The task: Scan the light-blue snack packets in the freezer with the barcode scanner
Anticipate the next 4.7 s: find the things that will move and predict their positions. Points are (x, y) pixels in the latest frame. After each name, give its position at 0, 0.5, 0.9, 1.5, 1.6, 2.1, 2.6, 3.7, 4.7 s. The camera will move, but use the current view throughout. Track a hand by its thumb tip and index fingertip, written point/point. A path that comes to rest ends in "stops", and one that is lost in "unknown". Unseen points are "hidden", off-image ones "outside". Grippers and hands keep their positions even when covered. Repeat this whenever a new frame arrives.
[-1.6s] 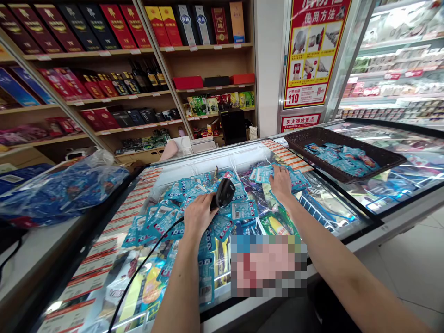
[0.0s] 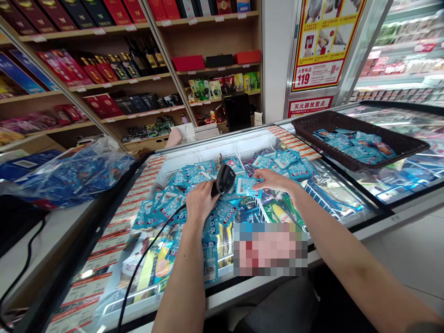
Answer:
black corded barcode scanner: (225, 179) (229, 181) (231, 182) (232, 183) (232, 183) (233, 183) (228, 181) (221, 177) (227, 180)
light-blue snack packet: (247, 187) (253, 167) (253, 168) (253, 169) (253, 168) (253, 168) (267, 159) hidden hidden
light-blue snack packet: hidden hidden hidden hidden hidden hidden hidden (239, 181) (249, 172)
right hand: (253, 190)/(255, 182) (260, 168)/(260, 163) (260, 168)/(260, 164) (259, 168)/(260, 165) (259, 169)/(260, 165) (259, 168)/(260, 165) (273, 161)/(273, 153) (246, 191)/(239, 182) (253, 174)/(254, 163)

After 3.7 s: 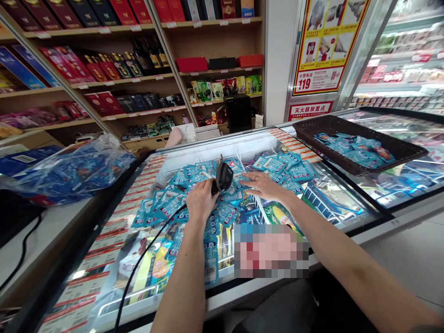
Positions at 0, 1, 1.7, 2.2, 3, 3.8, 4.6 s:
black corded barcode scanner: (223, 178) (229, 180) (234, 184) (235, 183) (232, 182) (224, 180) (225, 180)
light-blue snack packet: (241, 181) (251, 173) (254, 167) (254, 168) (269, 162) hidden hidden
left hand: (218, 191)/(215, 180) (222, 193)/(220, 182) (226, 194)/(225, 185) (227, 195)/(226, 185) (224, 194)/(224, 184) (217, 192)/(216, 182) (217, 193)/(216, 183)
right hand: (248, 191)/(241, 183) (255, 175)/(256, 164) (260, 169)/(263, 164) (259, 170)/(263, 165) (278, 162)/(275, 156) (265, 168)/(261, 158) (246, 179)/(254, 172)

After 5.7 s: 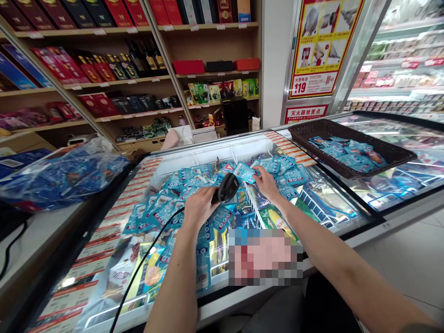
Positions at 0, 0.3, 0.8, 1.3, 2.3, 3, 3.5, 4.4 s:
black corded barcode scanner: (228, 188) (228, 187) (228, 188) (222, 185) (214, 184) (216, 185) (222, 189) (225, 191)
light-blue snack packet: (245, 174) (245, 174) (248, 168) (277, 163) hidden hidden hidden hidden
light-blue snack packet: hidden hidden hidden hidden (232, 190) (240, 188) (247, 170) (246, 173)
left hand: (218, 200)/(218, 190) (218, 200)/(218, 190) (219, 200)/(219, 190) (214, 198)/(213, 187) (209, 198)/(205, 188) (210, 198)/(207, 189) (215, 201)/(212, 191) (216, 204)/(216, 193)
right hand: (255, 175)/(252, 169) (255, 176)/(252, 169) (257, 172)/(255, 164) (273, 166)/(275, 157) (239, 196)/(237, 196) (244, 183)/(246, 178) (254, 174)/(258, 171) (253, 175)/(257, 172)

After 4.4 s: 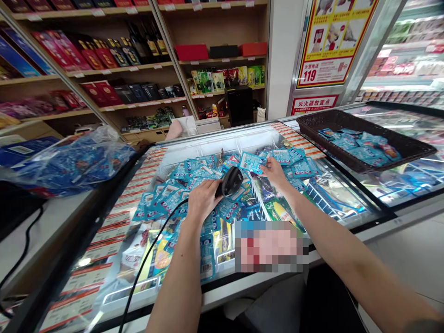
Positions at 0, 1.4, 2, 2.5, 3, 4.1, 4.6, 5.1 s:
black corded barcode scanner: (231, 181) (225, 177) (224, 177) (223, 177) (222, 176) (224, 177) (224, 177) (231, 179)
light-blue snack packet: (253, 164) (263, 168) hidden hidden hidden hidden hidden hidden
light-blue snack packet: hidden hidden hidden hidden (239, 175) (246, 173) (255, 160) (254, 160)
left hand: (222, 194)/(222, 183) (217, 190)/(216, 180) (217, 190)/(214, 179) (216, 190)/(214, 180) (216, 190)/(213, 179) (217, 190)/(214, 180) (218, 189)/(215, 179) (222, 192)/(221, 182)
right hand: (260, 166)/(264, 163) (261, 170)/(258, 166) (265, 168)/(265, 161) (265, 166)/(264, 159) (247, 182)/(243, 179) (246, 180)/(250, 164) (259, 162)/(265, 154) (258, 164)/(262, 158)

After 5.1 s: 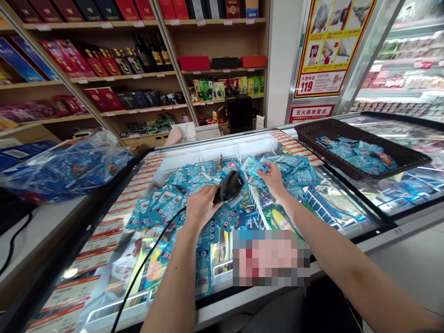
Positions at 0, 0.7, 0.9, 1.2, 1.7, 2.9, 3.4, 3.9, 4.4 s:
black corded barcode scanner: (230, 186) (231, 187) (227, 186) (220, 182) (215, 180) (216, 182) (221, 184) (226, 187) (230, 188)
light-blue snack packet: (254, 167) (252, 170) (259, 165) (265, 167) hidden hidden hidden hidden hidden
light-blue snack packet: hidden hidden (235, 198) (235, 198) (235, 198) (238, 187) (248, 171) stops
left hand: (220, 200)/(220, 189) (221, 199)/(221, 189) (219, 198)/(218, 187) (213, 195)/(210, 185) (209, 195)/(206, 184) (208, 196)/(206, 185) (214, 198)/(212, 186) (218, 199)/(217, 188) (221, 199)/(220, 189)
right hand: (258, 171)/(261, 165) (256, 172)/(260, 167) (263, 168)/(266, 160) (268, 170)/(269, 163) (259, 175)/(260, 174) (243, 189)/(244, 178) (255, 174)/(257, 172) stops

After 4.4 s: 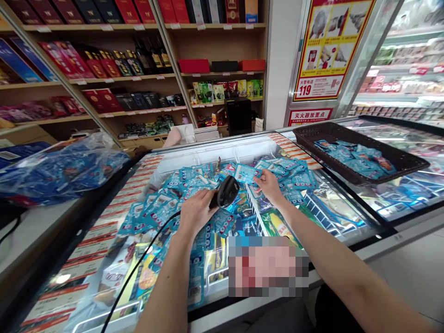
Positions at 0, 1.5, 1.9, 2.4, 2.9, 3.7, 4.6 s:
black corded barcode scanner: (227, 192) (227, 191) (224, 183) (213, 183) (213, 189) (215, 190) (226, 197)
light-blue snack packet: (246, 175) (258, 171) (271, 170) hidden hidden hidden hidden
light-blue snack packet: hidden hidden hidden hidden (224, 218) (246, 188) (250, 178)
left hand: (217, 203)/(217, 193) (218, 203)/(218, 192) (214, 197)/(213, 187) (205, 198)/(202, 187) (206, 202)/(203, 191) (207, 203)/(205, 192) (216, 208)/(216, 197)
right hand: (253, 177)/(257, 177) (263, 174)/(265, 163) (269, 175)/(269, 168) (256, 179)/(256, 179) (231, 224)/(240, 209) (251, 192)/(252, 183) (259, 180)/(260, 175)

